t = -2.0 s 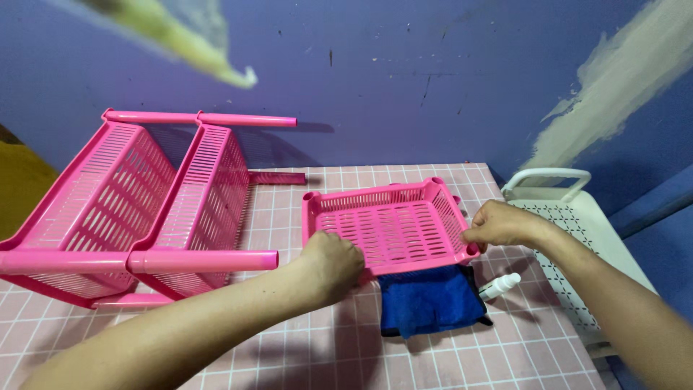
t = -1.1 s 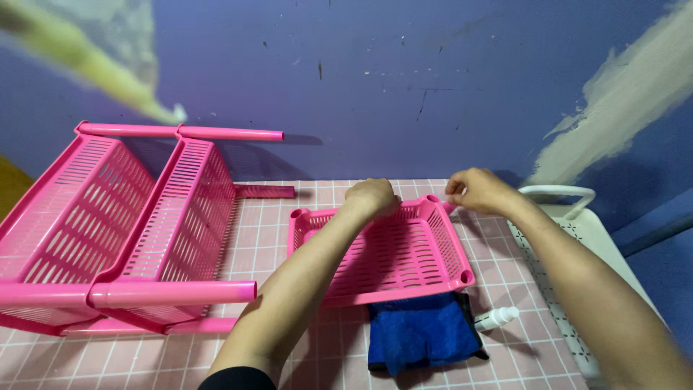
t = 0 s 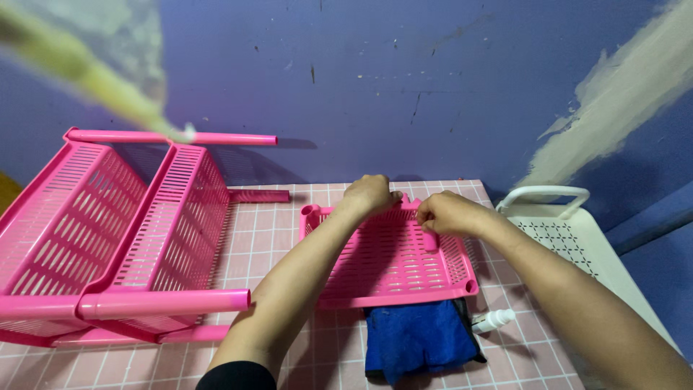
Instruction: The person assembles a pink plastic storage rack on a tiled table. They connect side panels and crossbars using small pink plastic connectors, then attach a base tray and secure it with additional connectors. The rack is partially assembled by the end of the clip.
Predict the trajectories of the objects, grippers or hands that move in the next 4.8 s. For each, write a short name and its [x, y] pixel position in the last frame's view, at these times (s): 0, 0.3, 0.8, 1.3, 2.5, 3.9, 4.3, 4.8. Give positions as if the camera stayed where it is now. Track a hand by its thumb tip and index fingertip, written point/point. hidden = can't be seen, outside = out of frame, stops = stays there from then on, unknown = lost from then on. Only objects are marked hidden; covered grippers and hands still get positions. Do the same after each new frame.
short pink connector: [430, 238] [427, 237] [426, 234] [426, 234] [425, 228] [425, 221] stops
short pink connector: [404, 199] [404, 199] [402, 197] [402, 215] hidden [411, 221] stops
short pink connector: hidden hidden hidden hidden [400, 196] [406, 191] [401, 228] [395, 219]
left hand: [402, 196]/[384, 193] [402, 198]/[387, 192] [396, 195]/[391, 193] [399, 194]/[392, 197] [414, 236]/[405, 224] [403, 191]/[399, 183] [392, 221]/[387, 209] [396, 198]/[385, 186]
right hand: [427, 228]/[422, 226] [424, 221]/[418, 218] [418, 207]/[416, 203] [428, 217]/[418, 207] [432, 239]/[424, 223] [423, 189]/[421, 185] [426, 198]/[425, 195] [417, 191]/[418, 186]

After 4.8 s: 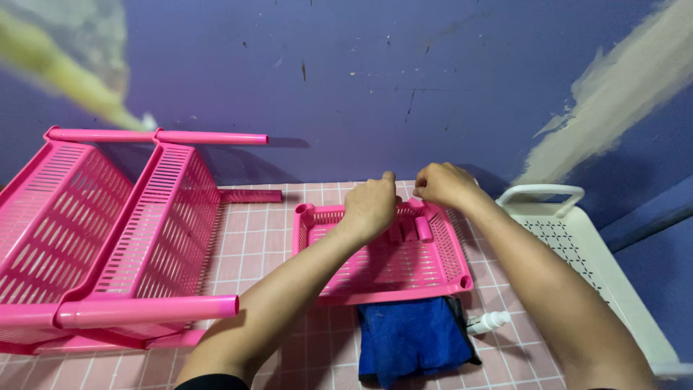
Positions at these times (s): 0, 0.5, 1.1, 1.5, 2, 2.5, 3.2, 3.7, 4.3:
pink slotted tray: [382, 253] [382, 253] [382, 253] [382, 253] [382, 249] [392, 226] [401, 208] [393, 207] [393, 207]
short pink connector: hidden hidden [384, 234] [375, 231] [400, 194] stops
left hand: [395, 200]/[384, 188] [369, 200]/[370, 193] [352, 224]/[344, 210] [359, 241]/[356, 232] [321, 227]/[308, 211] [313, 221]/[306, 210] [337, 212]/[327, 197] [386, 312]/[387, 302] [330, 307]/[314, 315]
right hand: [416, 193]/[418, 188] [409, 200]/[414, 194] [377, 220]/[386, 218] [379, 221]/[388, 214] [435, 206]/[451, 204] [458, 216]/[461, 211] [461, 194]/[471, 179] [411, 302]/[403, 287] [408, 330]/[399, 299]

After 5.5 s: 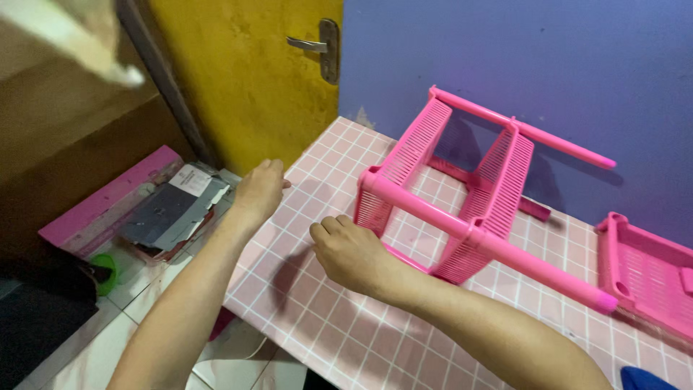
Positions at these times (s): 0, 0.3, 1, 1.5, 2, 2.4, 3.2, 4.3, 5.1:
pink two-tier rack: [446, 190] [446, 190] [446, 190] [444, 185] [443, 187] [443, 191] [444, 181] [458, 181] [458, 181]
long pink tube: [547, 273] [547, 273] [547, 273] [559, 271] [554, 277] [548, 282] [560, 277] [634, 280] [609, 308]
left hand: [286, 181]/[277, 177] [288, 179]/[276, 164] [423, 187]/[415, 151] [478, 255]/[491, 231] [477, 258]/[486, 232] [468, 261]/[481, 234] [458, 262]/[473, 232] [607, 274]/[624, 251] [577, 286]/[572, 279]
right hand: [319, 250]/[322, 241] [314, 231]/[309, 219] [430, 254]/[435, 227] [485, 265]/[502, 244] [478, 266]/[498, 234] [470, 269]/[491, 231] [484, 267]/[510, 234] [628, 293]/[626, 270] [601, 314]/[585, 294]

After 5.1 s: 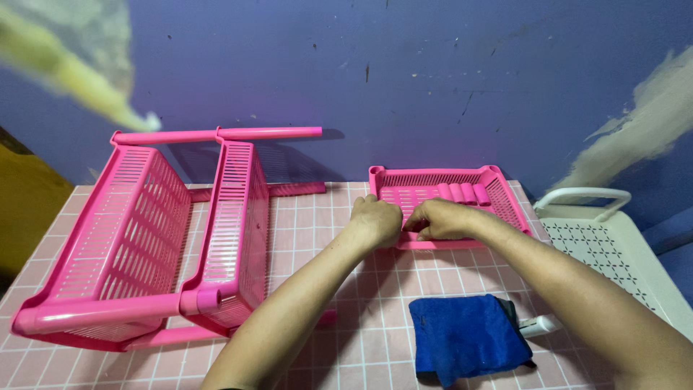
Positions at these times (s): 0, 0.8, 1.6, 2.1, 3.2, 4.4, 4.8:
pink two-tier rack: [165, 241] [165, 241] [197, 239] [185, 251] [191, 262] [177, 273] [176, 264]
long pink tube: [272, 133] [272, 133] [293, 133] [307, 143] [309, 156] [316, 160] [341, 174]
left hand: [392, 230]/[389, 224] [310, 289]/[320, 240] [286, 170]/[262, 120] [279, 194]/[263, 143] [284, 201]/[264, 156] [290, 170]/[285, 162] [321, 179]/[315, 175]
right hand: [420, 240]/[406, 229] [392, 275]/[388, 223] [305, 170]/[291, 118] [293, 172]/[287, 137] [291, 167]/[289, 150] [308, 166]/[313, 155] [406, 181]/[400, 167]

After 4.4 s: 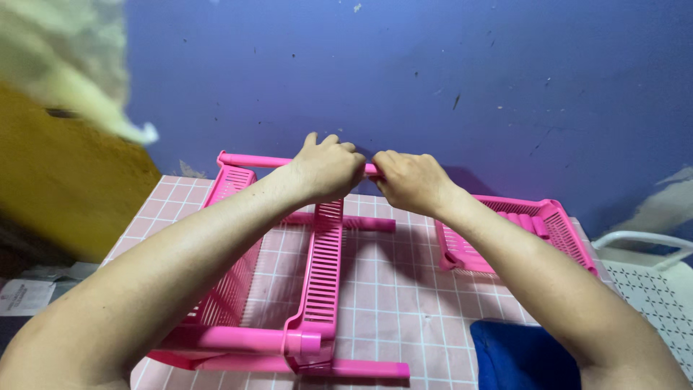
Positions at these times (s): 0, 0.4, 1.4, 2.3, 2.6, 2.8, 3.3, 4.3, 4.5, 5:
pink two-tier rack: [265, 260] [267, 251] [267, 251] [267, 251] [267, 251] [267, 251] [265, 250] [236, 200] [250, 219] [253, 230]
long pink tube: [395, 172] [415, 188] [480, 241] [471, 251] [474, 245] stops
long pink tube: [364, 223] [364, 223] [364, 223] [364, 223] [364, 223] [364, 223] [364, 223] [376, 100] [378, 118] [373, 131]
left hand: [361, 180]/[353, 171] [388, 192]/[382, 187] [436, 232]/[438, 229] [440, 229]/[438, 226] [419, 212]/[421, 211] [393, 215]/[396, 203] [342, 189]/[320, 153] [323, 199]/[290, 128] [338, 227]/[306, 179] [343, 192]/[303, 153]
right hand: [376, 178]/[383, 168] [469, 203]/[463, 189] [506, 250]/[497, 239] [499, 244]/[487, 234] [494, 235]/[485, 220] [474, 236]/[465, 222] [406, 234]/[400, 219] [409, 132]/[404, 94] [412, 123]/[408, 108] [408, 139]/[399, 121]

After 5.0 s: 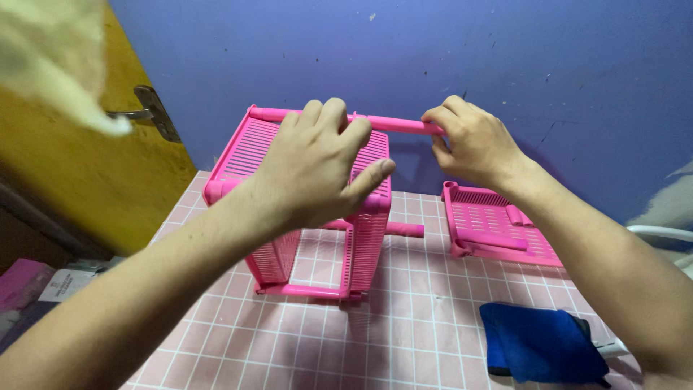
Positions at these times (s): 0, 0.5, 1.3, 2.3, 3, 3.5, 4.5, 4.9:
pink two-tier rack: [305, 206] [315, 203] [314, 207] [287, 196] [287, 196] [287, 196] [287, 196] [303, 201]
long pink tube: [408, 126] [402, 123] [437, 133] [507, 223] [486, 235] [485, 241] hidden hidden
left hand: [386, 168]/[354, 139] [373, 126]/[365, 128] [402, 123]/[391, 108] [459, 231]/[460, 223] [448, 219]/[448, 221] [451, 224]/[449, 225] [434, 222]/[441, 195] [357, 131]/[346, 129]
right hand: [436, 137]/[428, 121] [393, 136]/[378, 111] [422, 142]/[407, 114] [533, 235]/[524, 218] [515, 239]/[510, 230] [508, 244]/[504, 238] [447, 234]/[438, 216] [402, 226]/[399, 215]

